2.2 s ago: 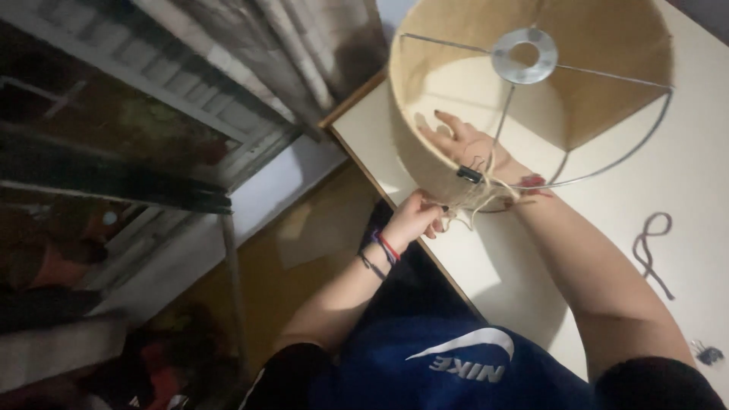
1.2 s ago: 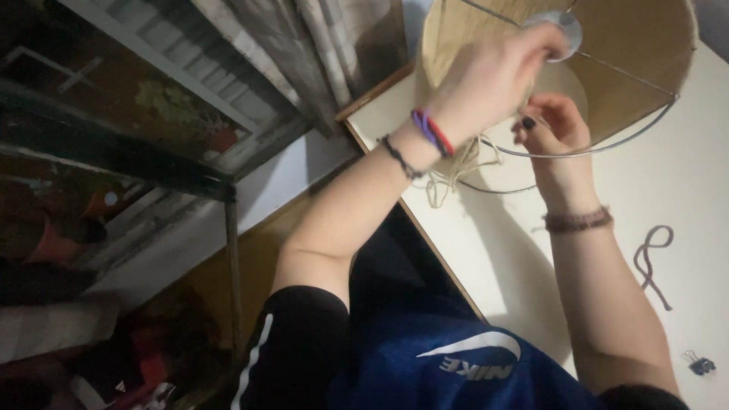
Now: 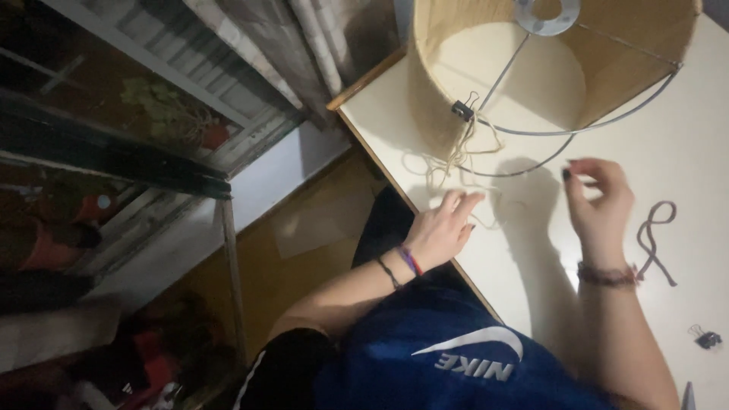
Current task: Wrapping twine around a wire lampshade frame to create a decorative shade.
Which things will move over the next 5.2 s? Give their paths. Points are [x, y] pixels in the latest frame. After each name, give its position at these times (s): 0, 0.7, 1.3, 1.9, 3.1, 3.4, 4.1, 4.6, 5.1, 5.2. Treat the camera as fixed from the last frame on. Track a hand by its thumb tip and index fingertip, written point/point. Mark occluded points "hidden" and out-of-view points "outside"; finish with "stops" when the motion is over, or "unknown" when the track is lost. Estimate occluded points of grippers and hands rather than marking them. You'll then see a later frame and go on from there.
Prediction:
twine-wrapped wire lampshade: [533, 59] [519, 81] [527, 46] [582, 44] [563, 79] [563, 79] [563, 79] [563, 79] [552, 80] [552, 76]
small ball of jute twine: [501, 207] [482, 202] hidden hidden [489, 131] [507, 99] [524, 248] [506, 253] [493, 183] [494, 182]
black binder clip: [461, 110] [461, 110] [469, 26] [522, 42] [475, 136] [475, 136] [475, 136] [475, 136] [475, 136] [473, 118]
left hand: [467, 221]/[484, 198] [469, 222]/[472, 218] [468, 224]/[473, 223] [485, 152]/[479, 147] [496, 77]/[491, 83] [519, 105]/[534, 78] [530, 258]/[553, 267] [485, 248]/[504, 251] [484, 239]/[485, 237] [484, 229]/[484, 229]
right hand: [571, 170]/[570, 170] [476, 204]/[479, 192] [494, 178]/[492, 174] [501, 198]/[498, 196] [484, 131]/[484, 137] [518, 112]/[516, 65] [577, 194]/[509, 190] [506, 258]/[507, 252] [492, 197]/[491, 188] [493, 197]/[493, 187]

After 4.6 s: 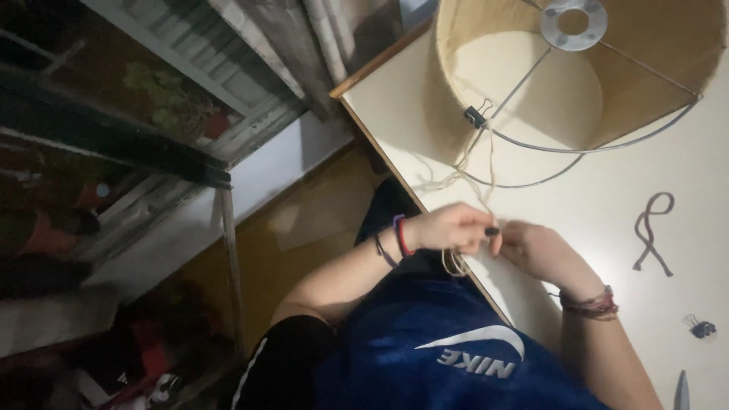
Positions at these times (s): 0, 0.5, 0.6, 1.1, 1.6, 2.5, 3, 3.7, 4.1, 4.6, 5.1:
twine-wrapped wire lampshade: [555, 68] [550, 65] [550, 61] [562, 40] [561, 68] stops
small ball of jute twine: [501, 239] [491, 172] [491, 171] [526, 102] [529, 103] [547, 2] [515, 216] [519, 220] [538, 225] [519, 207] [519, 207]
black binder clip: [475, 117] [475, 117] [472, 98] [513, 58] [484, 112] [484, 112] [484, 112] [484, 112] [484, 112] [480, 111] [589, 209]
left hand: [481, 233]/[500, 235] [480, 226]/[481, 224] [480, 216]/[480, 217] [486, 171]/[481, 134] [422, 154]/[430, 144] [542, 22]/outside [517, 204]/[520, 225] [521, 238]/[515, 211] [484, 185]/[477, 176] [465, 153]/[464, 153] [461, 170]/[464, 169]
right hand: [501, 245]/[503, 239] [489, 186]/[489, 176] [490, 185]/[490, 175] [503, 179]/[500, 167] [526, 134]/[538, 105] [533, 111]/[546, 83] [558, 215]/[552, 202] [538, 227]/[550, 210] [547, 230]/[549, 212] [477, 112]/[502, 97] [587, 204]/[596, 208]

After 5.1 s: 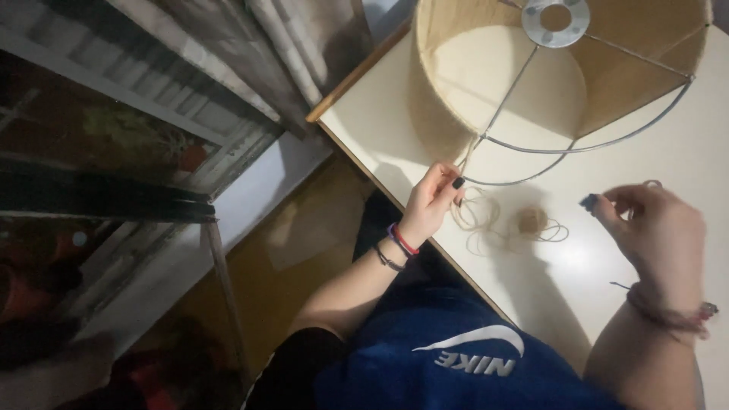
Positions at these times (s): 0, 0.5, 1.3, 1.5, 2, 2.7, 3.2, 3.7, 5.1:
twine-wrapped wire lampshade: [539, 66] [540, 62] [556, 63] [559, 68] [561, 47] [547, 54] [532, 36] [525, 48] [511, 55]
black binder clip: [591, 204] [573, 210] stops
left hand: [457, 181]/[460, 178] [442, 185]/[451, 187] [484, 182]/[487, 184] [478, 175]/[479, 180] [489, 173]/[486, 160] [508, 81]/[472, 111] [495, 75]/[482, 88] [536, 43]/[527, 66] [452, 187]/[460, 188]
right hand: [591, 201]/[600, 203] [480, 175]/[478, 161] [528, 188]/[518, 163] [528, 196]/[510, 189] [523, 200]/[501, 196] [535, 125]/[518, 78] [537, 132]/[542, 101] [533, 102]/[556, 110] [580, 32]/outside

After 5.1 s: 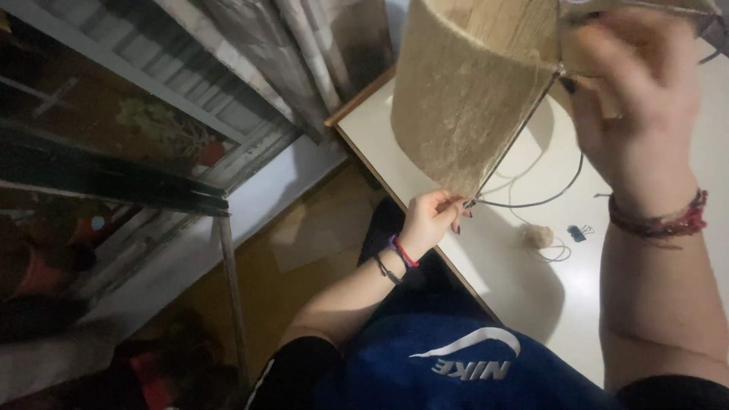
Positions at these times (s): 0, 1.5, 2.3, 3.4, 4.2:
twine-wrapped wire lampshade: [524, 80] [522, 71] [526, 63] [525, 79] [523, 70]
small ball of jute twine: [536, 237] hidden [551, 252] hidden [503, 164]
left hand: [459, 202]/[467, 203] [477, 190]/[476, 197] [473, 183]/[474, 192] [481, 195]/[476, 204] [514, 130]/[502, 88]
right hand: [588, 64]/[583, 34] [577, 249]/[581, 229] [547, 250]/[534, 256] [496, 209]/[495, 182] [490, 208]/[481, 188]

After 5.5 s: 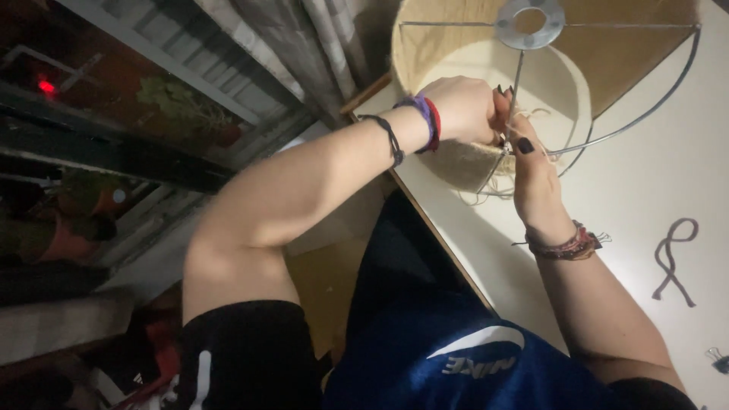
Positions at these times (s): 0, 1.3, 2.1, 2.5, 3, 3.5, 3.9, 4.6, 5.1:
twine-wrapped wire lampshade: [524, 77] [529, 76] [532, 79] [533, 81] [527, 75] [533, 68] [530, 77] [539, 69] [552, 49]
small ball of jute twine: [505, 169] [505, 169] hidden hidden hidden [505, 165] [507, 134] [513, 60] [574, 112]
left hand: [497, 141]/[488, 140] [535, 126]/[539, 126] [468, 204]/[474, 200] [471, 193]/[473, 196] [464, 194]/[468, 199] [466, 195]/[470, 198] [465, 200]/[467, 201] [460, 197]/[465, 190] [483, 184]/[484, 185]
right hand: [523, 135]/[497, 97] [549, 122]/[558, 113] [644, 47]/[646, 40] [630, 53]/[639, 44] [593, 210]/[577, 220] [486, 186]/[490, 182] [520, 232]/[512, 220] [528, 85]/[512, 32] [561, 77]/[550, 27]

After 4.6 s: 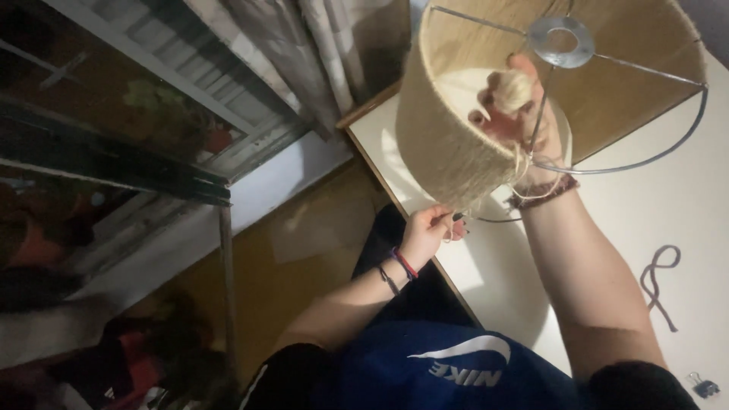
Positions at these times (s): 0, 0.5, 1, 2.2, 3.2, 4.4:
twine-wrapped wire lampshade: [533, 97] [546, 79] [551, 75] [539, 68] [549, 101] [575, 70]
small ball of jute twine: [511, 90] [566, 142] [488, 233] [526, 224] [525, 152] [539, 184]
left hand: [452, 217]/[457, 210] [476, 206]/[476, 206] [490, 191]/[495, 191] [478, 170]/[484, 168] [476, 222]/[479, 222] [507, 179]/[511, 179]
right hand: [528, 118]/[513, 65] [557, 110]/[548, 63] [575, 190]/[572, 170] [530, 257]/[535, 254] [512, 161]/[511, 151] [531, 191]/[568, 167]

